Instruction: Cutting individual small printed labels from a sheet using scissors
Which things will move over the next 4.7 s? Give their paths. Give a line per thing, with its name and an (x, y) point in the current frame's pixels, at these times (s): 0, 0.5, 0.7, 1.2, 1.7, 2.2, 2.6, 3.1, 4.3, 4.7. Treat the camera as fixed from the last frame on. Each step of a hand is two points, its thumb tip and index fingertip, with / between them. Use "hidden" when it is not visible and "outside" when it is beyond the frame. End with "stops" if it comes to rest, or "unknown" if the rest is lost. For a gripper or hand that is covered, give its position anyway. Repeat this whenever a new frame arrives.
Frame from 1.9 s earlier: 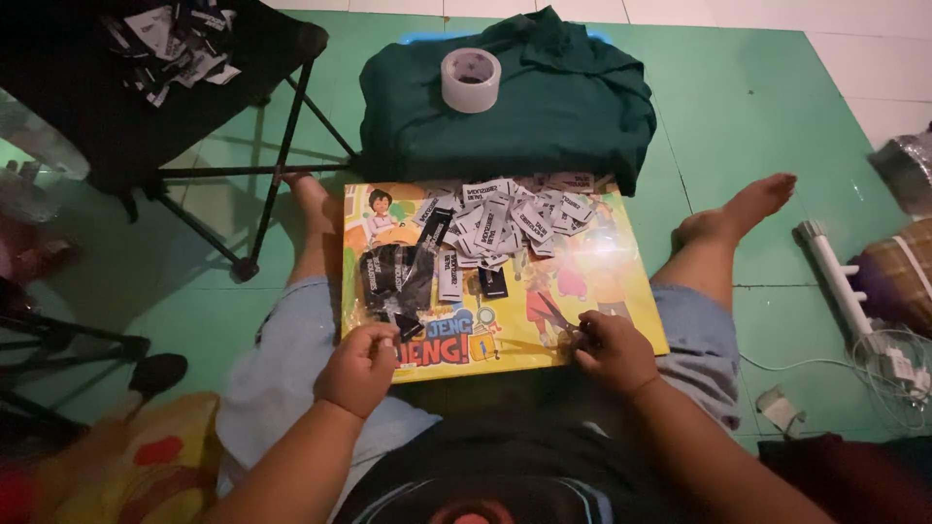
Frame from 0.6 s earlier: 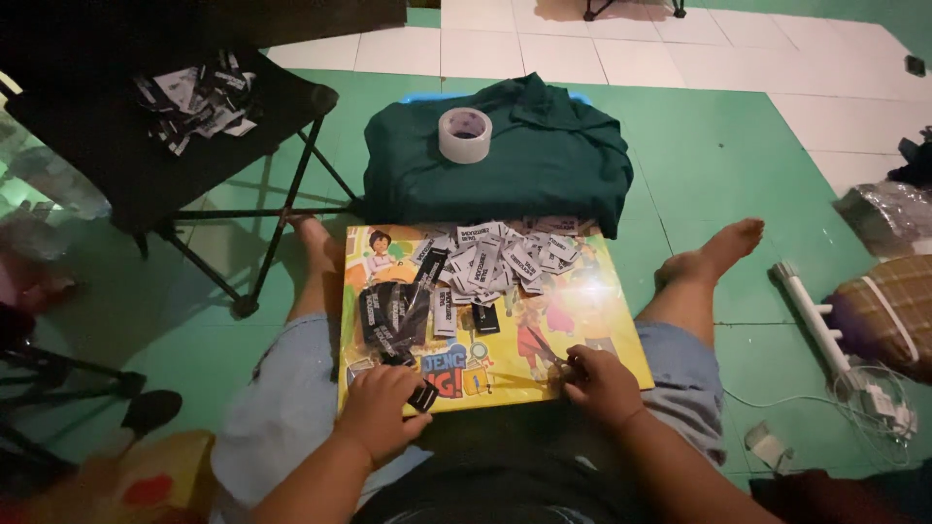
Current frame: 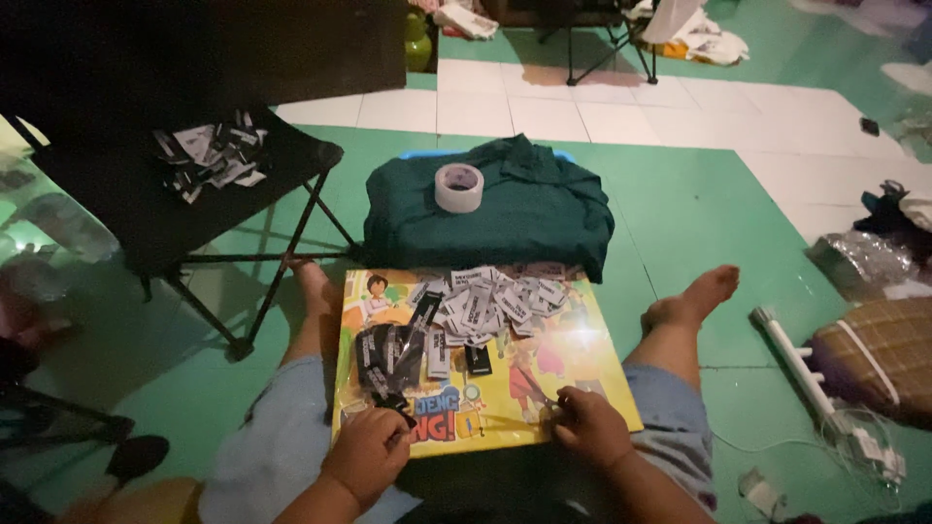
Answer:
black-handled scissors: (548, 403) (547, 402) (548, 397) (549, 400) (547, 401) (549, 403) (475, 422) (463, 442) (556, 385) (567, 383)
small white printed label: (399, 430) (386, 422) (364, 375) (417, 360) (389, 331) (364, 360) (375, 352) (414, 458) hidden (392, 389)
small white printed label: hidden hidden hidden hidden (439, 362) (459, 411) (457, 407) hidden hidden (406, 377)
left hand: (407, 440)/(402, 439) (368, 400)/(374, 410) (319, 370)/(335, 366) (376, 373)/(380, 329) (366, 341)/(371, 328) (345, 347)/(353, 348) (349, 351)/(313, 285) (412, 423)/(407, 430) (388, 408)/(385, 410) (384, 361)/(391, 357)
right hand: (562, 428)/(561, 403) (562, 425)/(557, 398) (562, 425)/(560, 393) (562, 428)/(557, 395) (561, 427)/(556, 393) (555, 427)/(558, 397) (475, 437)/(468, 405) (477, 448)/(473, 439) (544, 414)/(550, 396) (551, 399)/(547, 390)

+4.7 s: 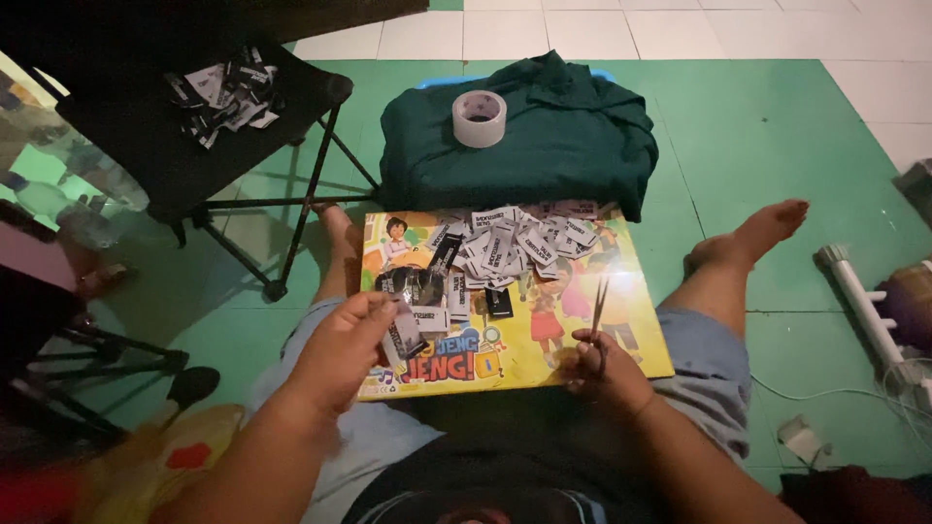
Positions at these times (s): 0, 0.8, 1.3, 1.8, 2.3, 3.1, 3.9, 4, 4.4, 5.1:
black-handled scissors: (594, 329) (603, 333) (601, 331) (598, 333) (596, 334) (575, 349) (581, 316) (586, 314) (588, 340) (521, 438)
small white printed label: (402, 335) (441, 356) (452, 356) (445, 349) (437, 365) (444, 373) (449, 392) (449, 392) (448, 390) (450, 406)
left hand: (393, 307)/(401, 302) (432, 365)/(435, 389) (430, 368)/(446, 353) (417, 359)/(428, 344) (422, 361)/(428, 354) (439, 366)/(438, 358) (446, 374)/(456, 371) (448, 374)/(452, 380) (442, 368)/(446, 382) (449, 387)/(455, 387)
right hand: (576, 345)/(573, 336) (594, 345)/(581, 337) (594, 351)/(579, 335) (590, 351)/(577, 336) (586, 354)/(574, 335) (569, 369)/(560, 354) (600, 313)/(553, 321) (605, 311)/(557, 318) (622, 366)/(561, 377) (523, 493)/(502, 449)

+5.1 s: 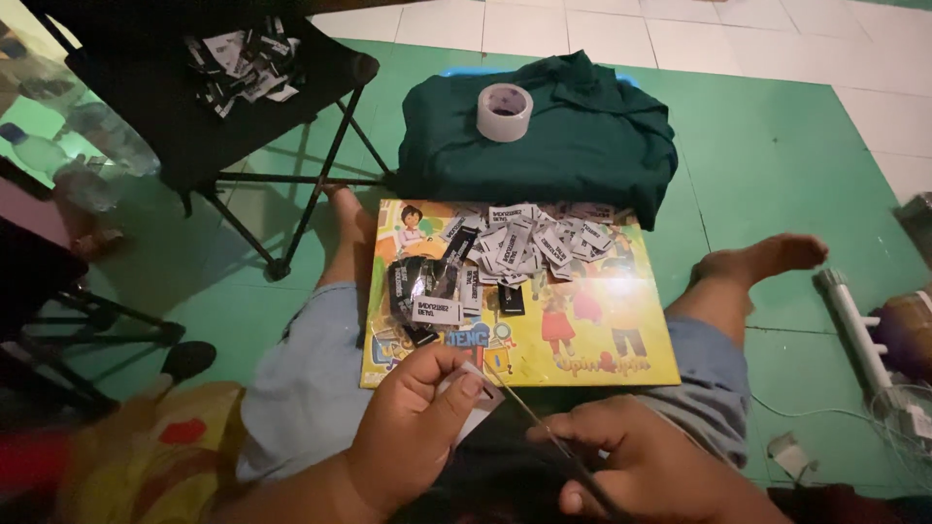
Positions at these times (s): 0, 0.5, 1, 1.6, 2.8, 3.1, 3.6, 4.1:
black-handled scissors: (550, 435) (539, 438) (538, 436) (535, 435) (571, 448) (570, 465) (558, 473) (558, 481)
small white printed label: (475, 399) (467, 405) (468, 404) (467, 407) (480, 413) (479, 415) (479, 425) (477, 417)
left hand: (475, 379)/(480, 380) (469, 383)/(477, 377) (474, 386)/(476, 380) (473, 389)/(480, 389) (503, 415)/(492, 430) (497, 404)/(508, 420) (512, 437)/(510, 437) (507, 423)/(496, 442)
right hand: (556, 491)/(527, 445) (546, 495)/(524, 451) (545, 497)/(524, 445) (539, 496)/(530, 464) (592, 493)/(546, 463) (574, 521)/(537, 463) (570, 521)/(521, 495) outside/(522, 496)

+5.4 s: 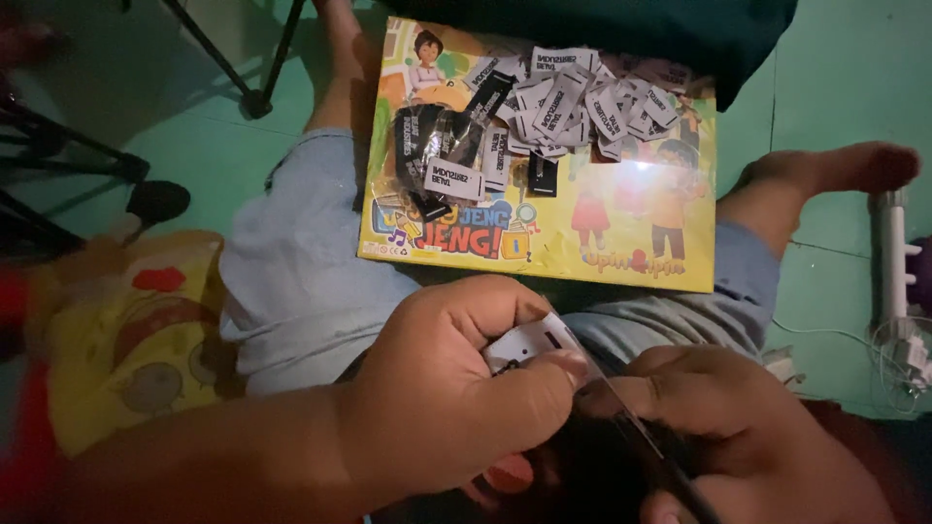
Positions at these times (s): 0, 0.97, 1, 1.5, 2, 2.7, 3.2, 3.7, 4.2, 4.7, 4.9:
black-handled scissors: (623, 415) (617, 402) (617, 402) (618, 403) (614, 403) (612, 402) (607, 157) outside (571, 71) (540, 214) (597, 209)
roll of clear tape: outside outside outside outside outside outside outside outside outside (552, 168) (559, 153)
small white printed label: (533, 346) (525, 338) (526, 337) (526, 347) (522, 352) (519, 347) (473, 229) (453, 187) (458, 218) (492, 254) (499, 262)
left hand: (575, 368)/(563, 372) (566, 359)/(558, 368) (566, 360)/(554, 370) (569, 364)/(554, 367) (565, 368)/(552, 382) (561, 367)/(557, 368) (502, 232)/(504, 247) (477, 176)/(484, 187) (471, 204)/(477, 223) (520, 257)/(517, 264) (521, 260)/(525, 265)
right hand: (652, 494)/(552, 430) (628, 477)/(570, 412) (625, 476)/(571, 413) (606, 476)/(559, 393) (615, 479)/(557, 367) (613, 469)/(584, 406) (590, 180)/(607, 147) outside (572, 94)/(577, 31) (546, 236)/(549, 201) (571, 228)/(584, 184)

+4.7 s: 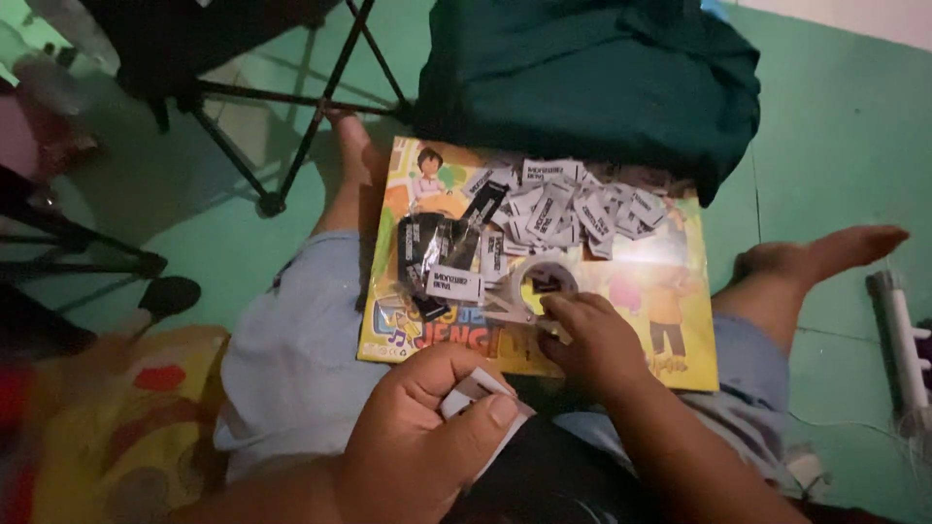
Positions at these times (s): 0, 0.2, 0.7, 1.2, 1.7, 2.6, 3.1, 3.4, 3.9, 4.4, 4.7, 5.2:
black-handled scissors: (536, 319) (588, 325) (504, 367) (512, 369) (522, 404) (542, 424) (517, 425) (499, 379) (502, 379) (505, 384) (501, 378) (495, 388)
roll of clear tape: (542, 287) (543, 292) (543, 292) (543, 292) (543, 292) (543, 292) (543, 292) (546, 297) (524, 322) (826, 281) (915, 189) outside
small white printed label: (481, 397) (489, 401) (529, 441) (518, 426) (529, 451) (478, 411) (481, 408) (476, 383) (479, 397) (480, 402) (483, 399) (463, 387)
left hand: (507, 402)/(506, 405) (510, 401)/(515, 402) (551, 445)/(557, 439) (539, 429)/(539, 421) (551, 461)/(550, 455) (522, 419)/(533, 402) (499, 414)/(483, 422) (495, 383)/(509, 390) (495, 377)/(507, 375) (495, 384)/(511, 373) (491, 380)/(501, 380) (478, 366)/(484, 371)
right hand: (543, 341)/(544, 306) (564, 343)/(575, 299) (521, 456)/(526, 396) (520, 443)/(540, 430) (524, 469)/(576, 458) (602, 492)/(574, 432) (557, 463)/(526, 433) (560, 302)/(601, 272) (551, 320)/(551, 289) (632, 326)/(574, 320) (590, 330)/(558, 331) (553, 439)/(543, 425)

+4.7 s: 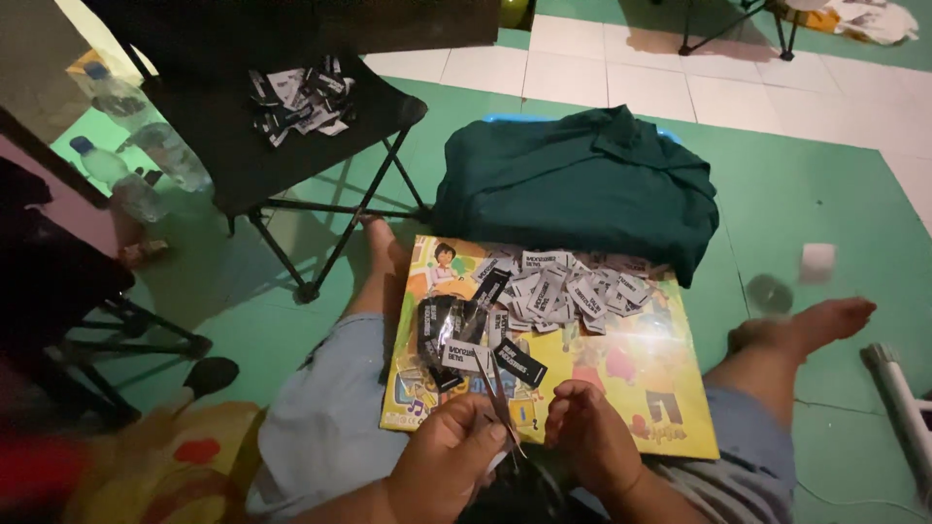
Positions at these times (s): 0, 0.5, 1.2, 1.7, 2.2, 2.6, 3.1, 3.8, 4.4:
black-handled scissors: (507, 422) (501, 424) (516, 430) (513, 442) (531, 467) (631, 439) (593, 464) (616, 488) (611, 482)
roll of clear tape: (817, 261) (910, 176) hidden hidden hidden hidden hidden hidden hidden
small white printed label: (492, 441) (475, 427) (483, 420) (481, 431) (484, 431) (486, 432) (490, 432) (523, 434) (515, 433)
left hand: (498, 423)/(507, 425) (487, 409)/(492, 414) (501, 437)/(490, 447) (499, 438)/(489, 448) (518, 437)/(514, 460) (502, 426)/(505, 428) (504, 429)/(506, 436) (563, 448)/(563, 452) (547, 441)/(549, 446)
right hand: (587, 388)/(559, 392) (548, 460)/(541, 452) (555, 499)/(534, 463) (548, 514)/(517, 474) (553, 521)/(523, 466) outside/(627, 461) outside/(586, 487) outside/(620, 501) outside/(615, 508)

